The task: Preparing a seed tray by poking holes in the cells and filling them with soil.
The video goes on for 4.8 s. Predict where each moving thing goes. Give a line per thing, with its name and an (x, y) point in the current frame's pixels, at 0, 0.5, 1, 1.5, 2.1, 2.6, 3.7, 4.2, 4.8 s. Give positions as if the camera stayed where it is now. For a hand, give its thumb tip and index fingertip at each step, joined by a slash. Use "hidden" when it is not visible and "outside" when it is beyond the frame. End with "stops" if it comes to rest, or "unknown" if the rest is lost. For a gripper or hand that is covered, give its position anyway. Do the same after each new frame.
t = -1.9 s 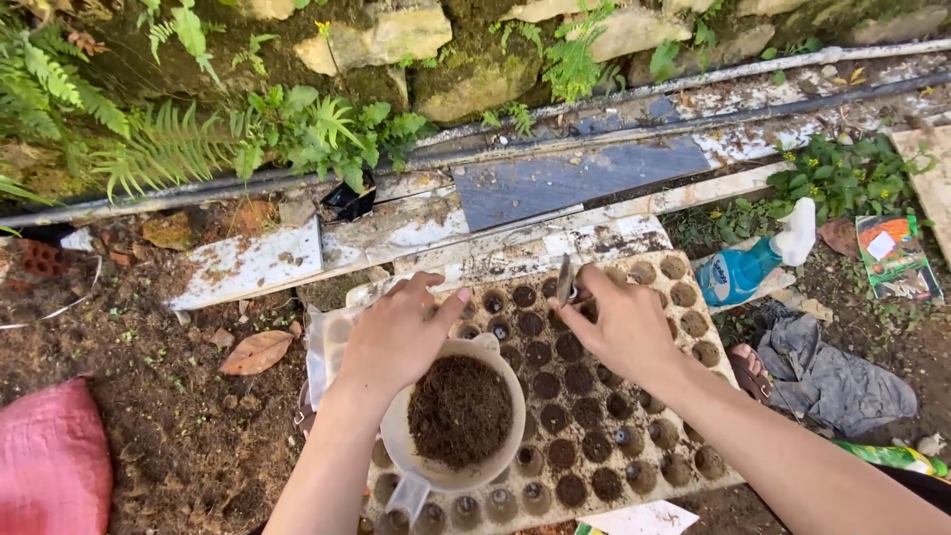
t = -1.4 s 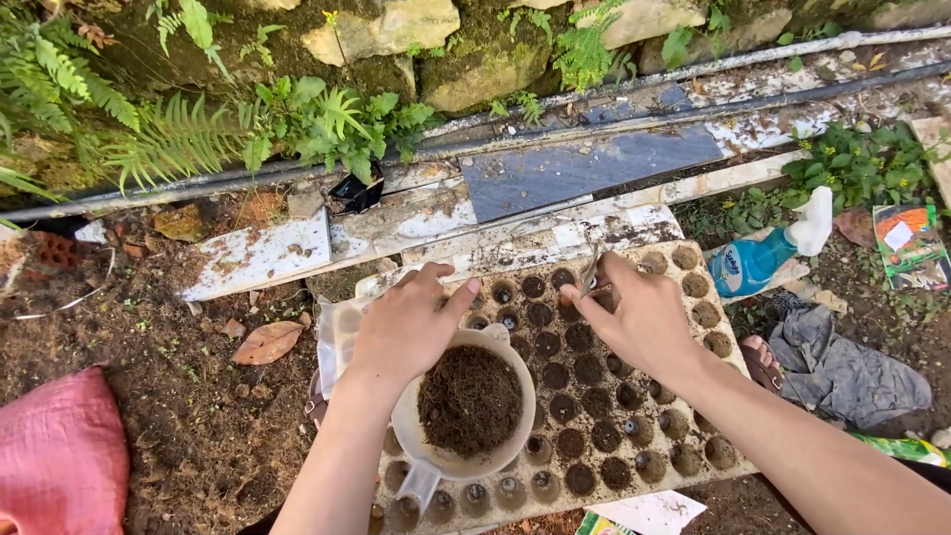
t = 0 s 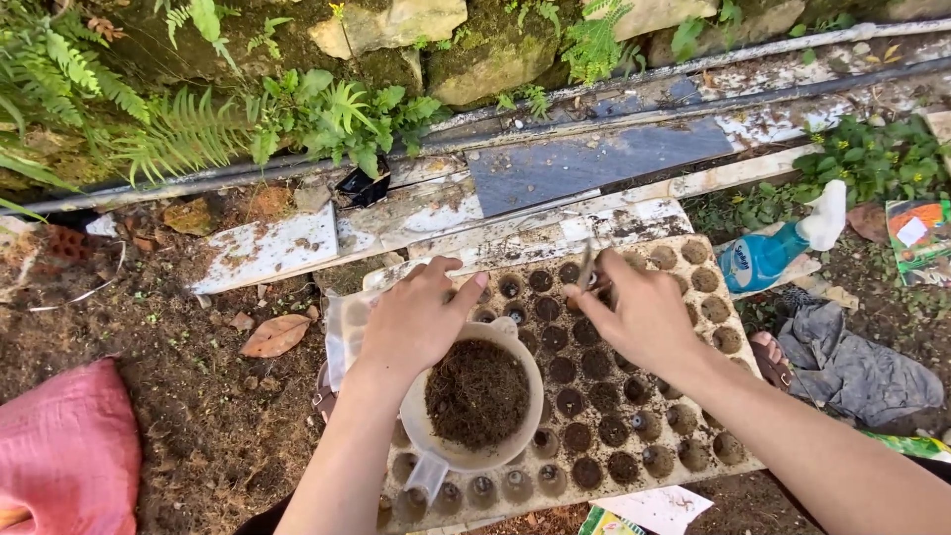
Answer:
small metal trowel with orange wooden handle: (587, 278) (594, 284) (592, 285) (597, 278) (580, 289) (597, 291) (619, 326) (609, 313) (603, 311)
left hand: (483, 273)/(458, 274) (482, 272)/(459, 274) (483, 272)/(456, 274) (479, 275)/(456, 274) (479, 275)/(455, 273) (482, 273)/(455, 275) (462, 264)/(437, 278) (467, 272)/(441, 277) (466, 276)/(444, 279)
right hand: (576, 295)/(590, 287) (578, 291)/(594, 285) (573, 293)/(593, 289) (584, 288)/(601, 285) (575, 304)/(588, 291) (575, 298)/(594, 293) (611, 341)/(616, 323) (599, 328)/(605, 316) (592, 326)/(598, 312)

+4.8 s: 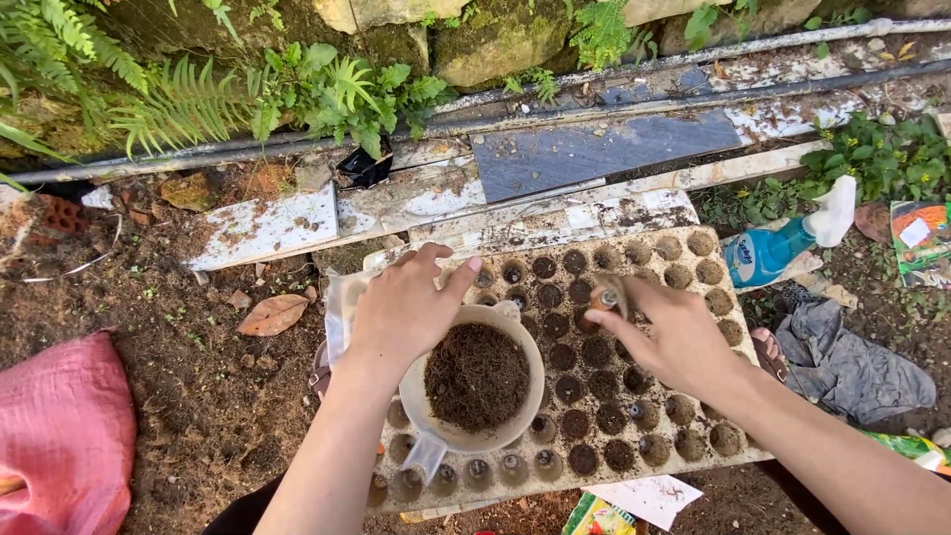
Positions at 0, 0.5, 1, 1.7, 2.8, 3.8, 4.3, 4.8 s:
small metal trowel with orange wooden handle: (608, 299) (613, 297) (613, 297) (613, 282) (645, 328) (650, 321) (648, 270) (620, 278)
right hand: (596, 314)/(602, 300) (604, 311)/(614, 301) (603, 310)/(614, 302) (595, 304)/(605, 298) (656, 351)/(666, 354) (661, 342)/(663, 336) (638, 284)/(640, 265) (615, 295)/(615, 293)

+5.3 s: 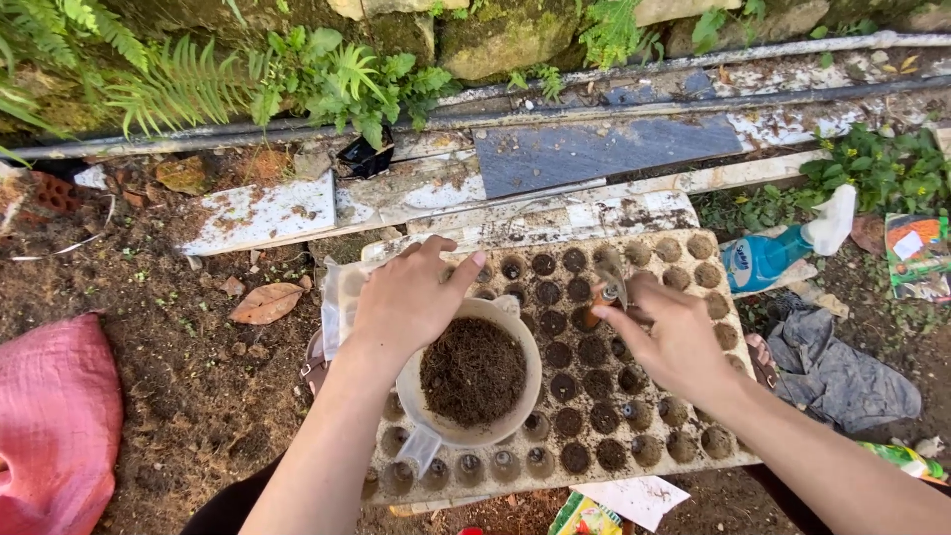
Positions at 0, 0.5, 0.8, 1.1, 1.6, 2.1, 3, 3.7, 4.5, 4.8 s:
small metal trowel with orange wooden handle: (609, 291) (594, 299) (586, 287) (594, 290) (606, 291) (610, 299) (602, 290) (589, 295) (597, 297) (603, 293)
right hand: (602, 302)/(616, 316) (590, 308)/(590, 304) (590, 303)/(593, 298) (587, 303)/(584, 293) (597, 304)/(601, 297) (603, 306)/(604, 300) (598, 300)/(601, 297) (589, 312)/(591, 298) (595, 310)/(596, 303) (601, 309)/(600, 300)

